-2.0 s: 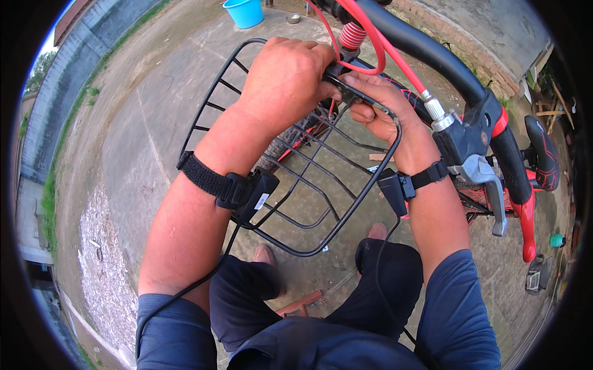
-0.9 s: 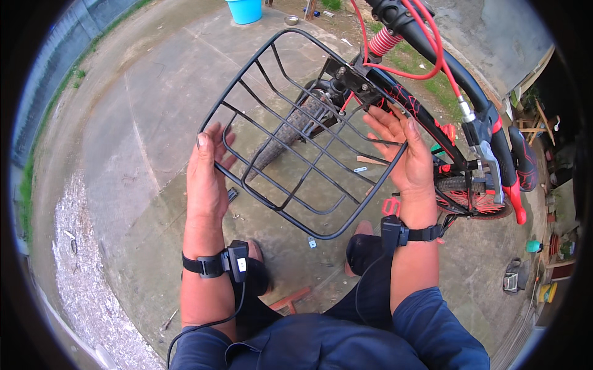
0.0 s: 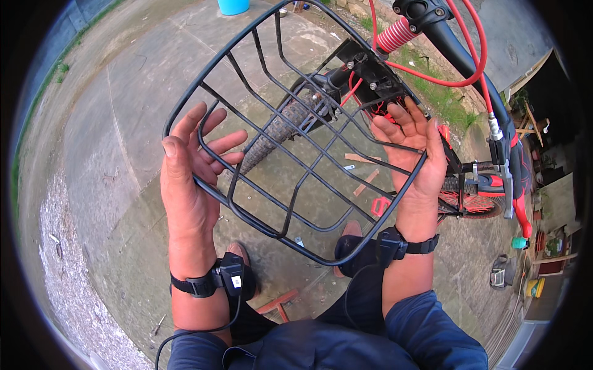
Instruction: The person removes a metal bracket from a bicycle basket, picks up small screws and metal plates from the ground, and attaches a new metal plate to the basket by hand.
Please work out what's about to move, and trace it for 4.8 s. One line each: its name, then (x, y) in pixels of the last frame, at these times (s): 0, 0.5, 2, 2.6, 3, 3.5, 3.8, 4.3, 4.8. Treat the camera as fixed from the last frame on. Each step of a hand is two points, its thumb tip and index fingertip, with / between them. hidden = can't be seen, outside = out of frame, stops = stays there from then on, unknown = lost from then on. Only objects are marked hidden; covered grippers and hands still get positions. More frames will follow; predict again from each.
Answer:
left hand: (158, 138)/(205, 105) (152, 155)/(204, 107) (164, 169)/(182, 161) stops
right hand: (440, 119)/(402, 101) (442, 122)/(404, 104) (421, 123)/(398, 116) (420, 124)/(398, 120) (417, 125)/(397, 121) stops

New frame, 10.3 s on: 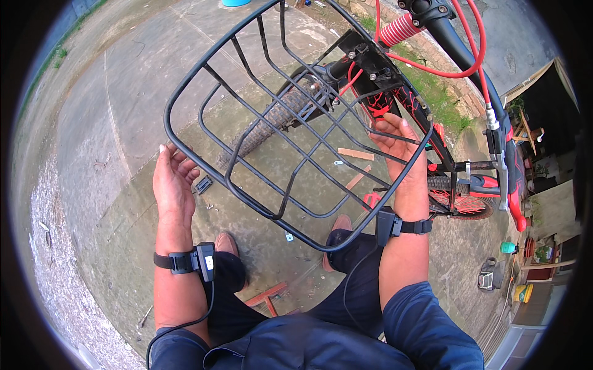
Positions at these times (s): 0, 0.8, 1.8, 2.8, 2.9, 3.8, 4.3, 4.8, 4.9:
left hand: (162, 149)/(178, 143) (166, 148)/(179, 143) (109, 150)/(129, 137) (209, 227)/(205, 219) (213, 227)/(210, 218) (217, 221)/(217, 221) (208, 225)/(206, 224) (216, 216)/(214, 214) (216, 216)/(214, 215)
right hand: (405, 121)/(386, 116) (404, 121)/(387, 117) (382, 123)/(368, 121) (351, 156)/(345, 160) (347, 161)/(342, 165) (323, 178)/(319, 181) (317, 183)/(313, 187) (313, 184)/(310, 189) (311, 184)/(308, 189)

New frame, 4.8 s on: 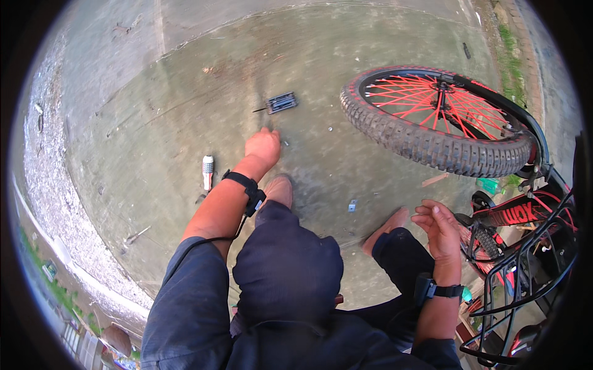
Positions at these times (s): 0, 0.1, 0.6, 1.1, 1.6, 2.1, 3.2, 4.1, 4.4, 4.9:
small silver screws: (276, 134) (275, 136) (271, 149) (267, 162) (243, 193) (289, 343) (332, 354) (189, 239) hidden hidden
bent black metal bracket strip: (200, 198) (200, 198) (200, 198) (200, 198) (200, 198) (200, 198) (200, 198) (200, 198) (200, 198) (217, 196)
left hand: (274, 145)/(272, 140) (274, 146)/(271, 141) (273, 151)/(274, 145) (268, 164)/(265, 160) (236, 171)/(233, 164) (244, 284)/(240, 273) (307, 302)/(301, 294) (189, 225)/(187, 216) (191, 217)/(193, 214) (212, 197)/(209, 200)
right hand: (436, 208)/(425, 202) (435, 208)/(424, 203) (430, 210)/(419, 206) (421, 216)/(410, 210) (438, 241)/(426, 232) (464, 257)/(458, 246) (466, 249)/(459, 241) (435, 224)/(424, 216) (422, 216)/(411, 210) (402, 214)/(393, 209)

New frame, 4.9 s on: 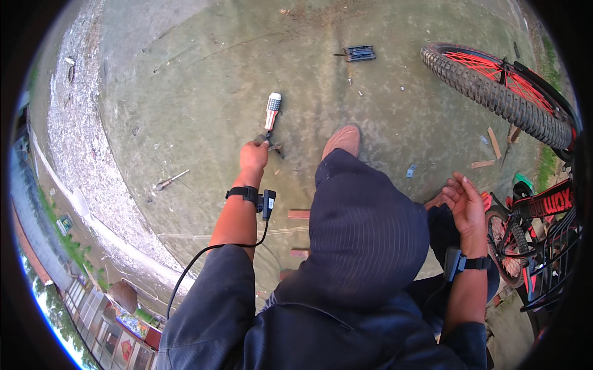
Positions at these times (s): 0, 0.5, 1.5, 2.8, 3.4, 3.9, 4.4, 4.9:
bent black metal bracket strip: (271, 143) (266, 138) (428, 348) (469, 325) (460, 320) (458, 315) (440, 333) (444, 322)
left hand: (266, 143)/(261, 147) (263, 138)/(262, 140) (394, 350)/(403, 364) (430, 369)/(425, 361) (423, 349)/(409, 345) (416, 347)/(403, 342) (409, 334)/(406, 330) (409, 329)/(406, 326)
right hand: (465, 179)/(456, 174) (461, 170)/(450, 165) (461, 366)/(465, 354) (493, 324)/(505, 299) (496, 321)/(494, 309) (503, 311)/(489, 298) (477, 346)/(475, 341) (491, 327)/(480, 318)

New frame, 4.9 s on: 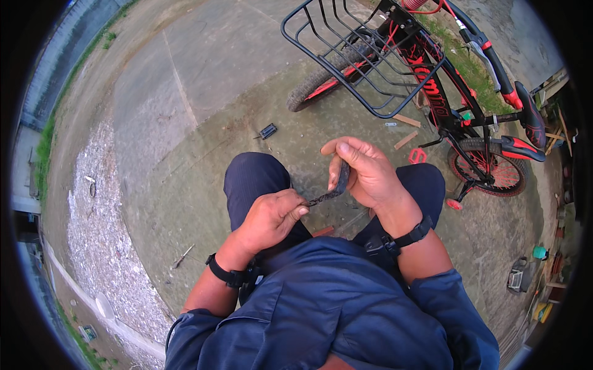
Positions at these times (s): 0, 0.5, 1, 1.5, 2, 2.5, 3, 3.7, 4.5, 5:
bent black metal bracket strip: (335, 191) (329, 182) (330, 161) (330, 152) (332, 145) (335, 148) (330, 115) (368, 61) (373, 58) (363, 50)
left hand: (305, 210)/(303, 210) (299, 201)/(290, 196) (312, 194)/(315, 211) (309, 189)/(299, 197) (298, 185)/(288, 189) (297, 182)/(305, 194) (310, 131)/(317, 139) (358, 68)/(360, 76) (357, 62)/(357, 71) (345, 55)/(348, 67)
right hand: (345, 143)/(323, 148) (348, 168)/(342, 138) (337, 148)/(332, 135) (343, 150)/(334, 142) (360, 153)/(345, 142) (360, 158)/(346, 149) (360, 121)/(353, 118) (391, 77)/(385, 75) (392, 68)/(386, 70) (386, 64)/(389, 59)

